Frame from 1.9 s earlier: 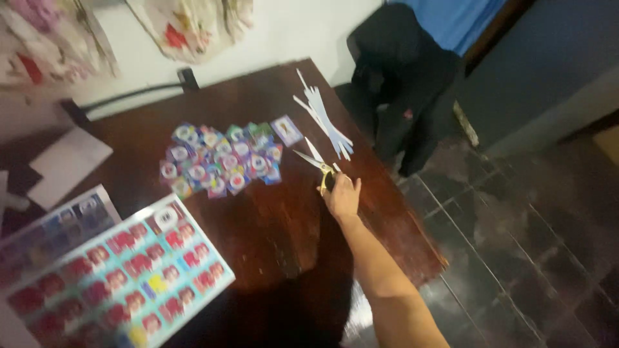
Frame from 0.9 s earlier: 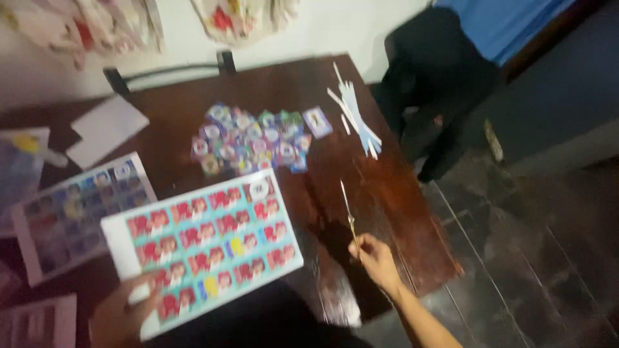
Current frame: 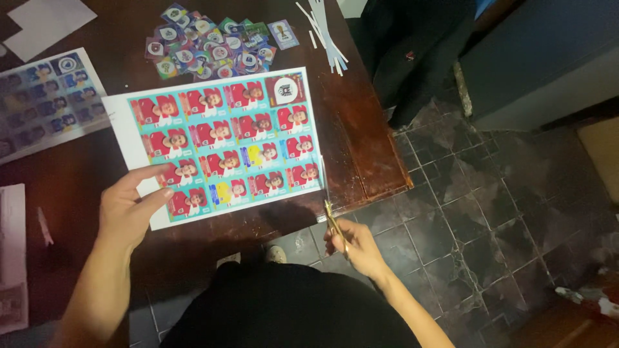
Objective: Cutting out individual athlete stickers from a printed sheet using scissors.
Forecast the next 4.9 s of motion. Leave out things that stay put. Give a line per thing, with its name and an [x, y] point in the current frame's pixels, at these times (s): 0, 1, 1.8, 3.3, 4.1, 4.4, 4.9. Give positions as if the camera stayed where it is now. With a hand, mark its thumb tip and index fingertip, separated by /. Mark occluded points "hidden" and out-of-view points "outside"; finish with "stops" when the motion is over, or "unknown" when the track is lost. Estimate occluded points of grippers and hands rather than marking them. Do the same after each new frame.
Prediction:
gold-handled scissors: [330, 211] [305, 208] [303, 206] [301, 210] [297, 208] [296, 206] [296, 202]
sticker sheet of red-shirted players: [218, 147] [202, 136] [204, 133] [195, 136] [189, 138] [187, 137] [181, 139]
left hand: [170, 193]/[166, 170] [141, 177]/[142, 154] [142, 172]/[144, 150] [132, 182]/[132, 158] [127, 185]/[126, 161] [124, 184]/[123, 160] [119, 189]/[115, 165]
right hand: [332, 240]/[327, 239] [306, 239]/[303, 240] [302, 237]/[299, 239] [299, 244]/[299, 245] [295, 244]/[298, 249] [294, 241]/[297, 247] [295, 237]/[298, 241]

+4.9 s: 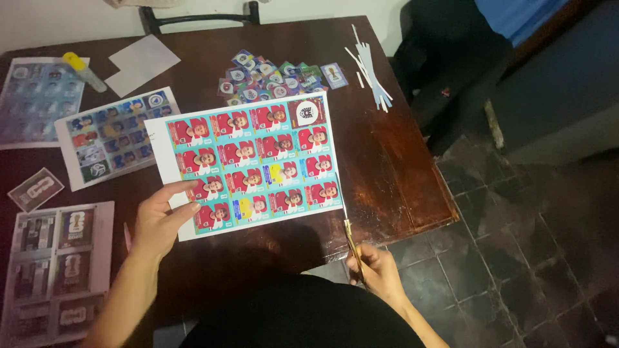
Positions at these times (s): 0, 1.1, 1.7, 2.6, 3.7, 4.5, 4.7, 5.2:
gold-handled scissors: [347, 225] [356, 222] [350, 221] [367, 223] [375, 222] [401, 215] [413, 213] [409, 196]
sticker sheet of red-shirted players: [250, 164] [254, 203] [246, 198] [272, 212] [281, 210] [313, 210] [328, 207] [340, 201]
left hand: [197, 206]/[195, 185] [210, 259]/[206, 238] [198, 251]/[193, 229] [221, 257]/[221, 237] [235, 250]/[235, 231] [262, 241]/[265, 223] [278, 234]/[281, 217] [299, 223]/[301, 207]
right hand: [347, 258]/[348, 263] [362, 251]/[359, 254] [352, 253]/[356, 257] [368, 252]/[357, 251] [375, 249]/[374, 255] [396, 239]/[392, 244] [407, 237]/[403, 240] [404, 215]/[406, 226]

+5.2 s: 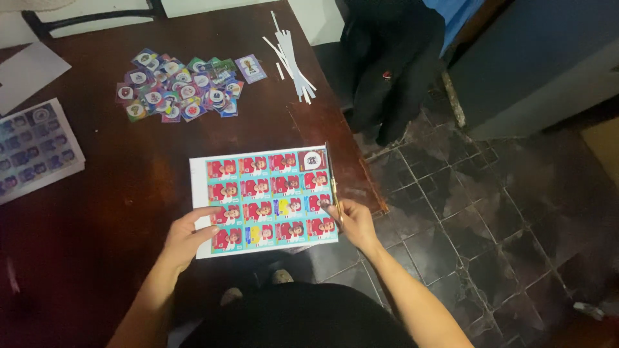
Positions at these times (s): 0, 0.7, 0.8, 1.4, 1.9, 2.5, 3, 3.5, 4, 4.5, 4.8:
gold-handled scissors: [334, 188] [283, 120] [298, 123] [310, 164] [240, 99] [326, 138] [302, 244] [291, 243] [283, 243] stops
sticker sheet of red-shirted players: [264, 200] [198, 188] [175, 173] [175, 157] [176, 172] [169, 173] [172, 162] [162, 171] [148, 175] [143, 175] [140, 174]
left hand: [217, 230]/[220, 212] [137, 234]/[142, 211] [121, 230]/[119, 206] [140, 251]/[124, 229] [58, 223]/[44, 204] [117, 224]/[111, 202] [119, 224]/[109, 201] [110, 237]/[98, 215] [95, 245]/[82, 224] stops
right hand: [330, 208]/[334, 219] [288, 157]/[305, 142] [287, 159]/[306, 143] [260, 201]/[269, 185] [235, 139]/[248, 132] [292, 205]/[312, 187] [297, 288]/[304, 278] [292, 291]/[295, 278] [286, 295]/[291, 281] [281, 292]/[290, 284] [279, 286]/[290, 286]

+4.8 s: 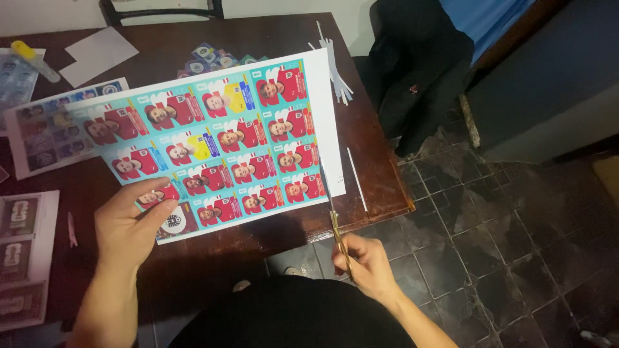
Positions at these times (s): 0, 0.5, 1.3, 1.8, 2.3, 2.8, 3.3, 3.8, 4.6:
gold-handled scissors: [334, 217] [331, 220] [335, 224] [344, 226] [344, 225] [344, 225] [354, 220] [357, 216] [358, 214]
sticker sheet of red-shirted players: [218, 145] [222, 151] [247, 183] [252, 181] [254, 180] [256, 188] [273, 203] [278, 200] [286, 202]
left hand: [173, 204]/[164, 181] [176, 206]/[169, 183] [194, 225]/[195, 202] [203, 223]/[203, 201] [205, 222]/[205, 201] [208, 225]/[209, 204] [222, 232]/[225, 213] [227, 227]/[230, 209] [240, 226]/[244, 209]
right hand: [332, 258]/[338, 261] [329, 259]/[339, 263] [337, 255]/[334, 260] [341, 259]/[340, 262] [339, 257]/[344, 265] [338, 257]/[341, 264] [350, 243]/[336, 236] [351, 242]/[345, 245] [350, 234]/[349, 241]

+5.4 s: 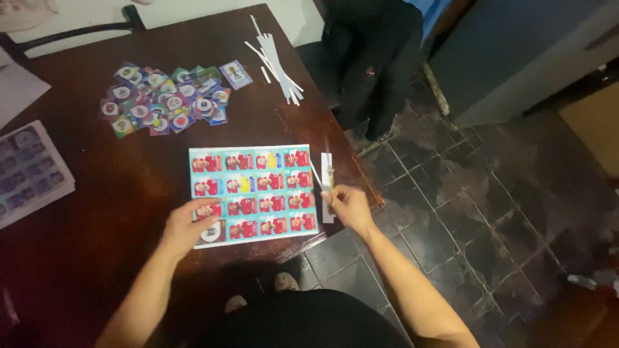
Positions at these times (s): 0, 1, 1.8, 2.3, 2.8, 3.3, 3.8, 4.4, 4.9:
gold-handled scissors: [331, 180] [303, 130] [292, 247] stops
sticker sheet of red-shirted players: [253, 195] [194, 167] [154, 150] [154, 155] [155, 153] [154, 154] [153, 155] stops
left hand: [217, 220]/[219, 204] [177, 231]/[175, 214] [151, 228]/[142, 204] stops
right hand: [322, 193]/[327, 201] [286, 174]/[293, 172] [290, 294]/[297, 278] stops

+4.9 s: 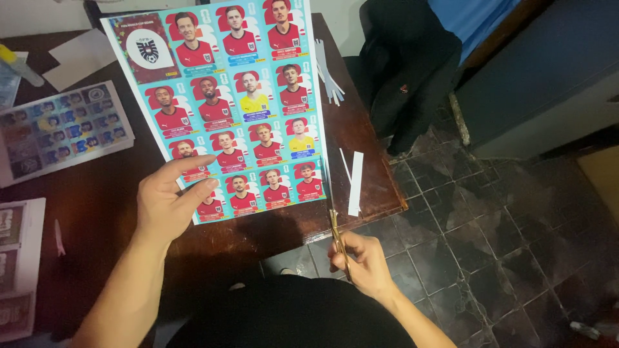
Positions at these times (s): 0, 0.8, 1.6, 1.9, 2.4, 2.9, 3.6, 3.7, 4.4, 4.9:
sticker sheet of red-shirted players: [227, 111] [227, 118] [244, 150] [244, 150] [244, 147] [242, 146] [259, 173] stops
left hand: [215, 183]/[212, 161] [214, 185]/[210, 162] [221, 207]/[220, 184] [222, 208]/[222, 188] [223, 208]/[223, 187] [221, 207]/[221, 186] [224, 224]/[228, 204] stops
right hand: [332, 260]/[334, 257] [324, 255]/[333, 260] [331, 252]/[326, 252] [329, 254]/[327, 252] [324, 250]/[329, 253] [323, 248]/[328, 250] [332, 244]/[329, 242] [331, 244]/[322, 235] [325, 241]/[326, 243] [322, 238]/[324, 241]

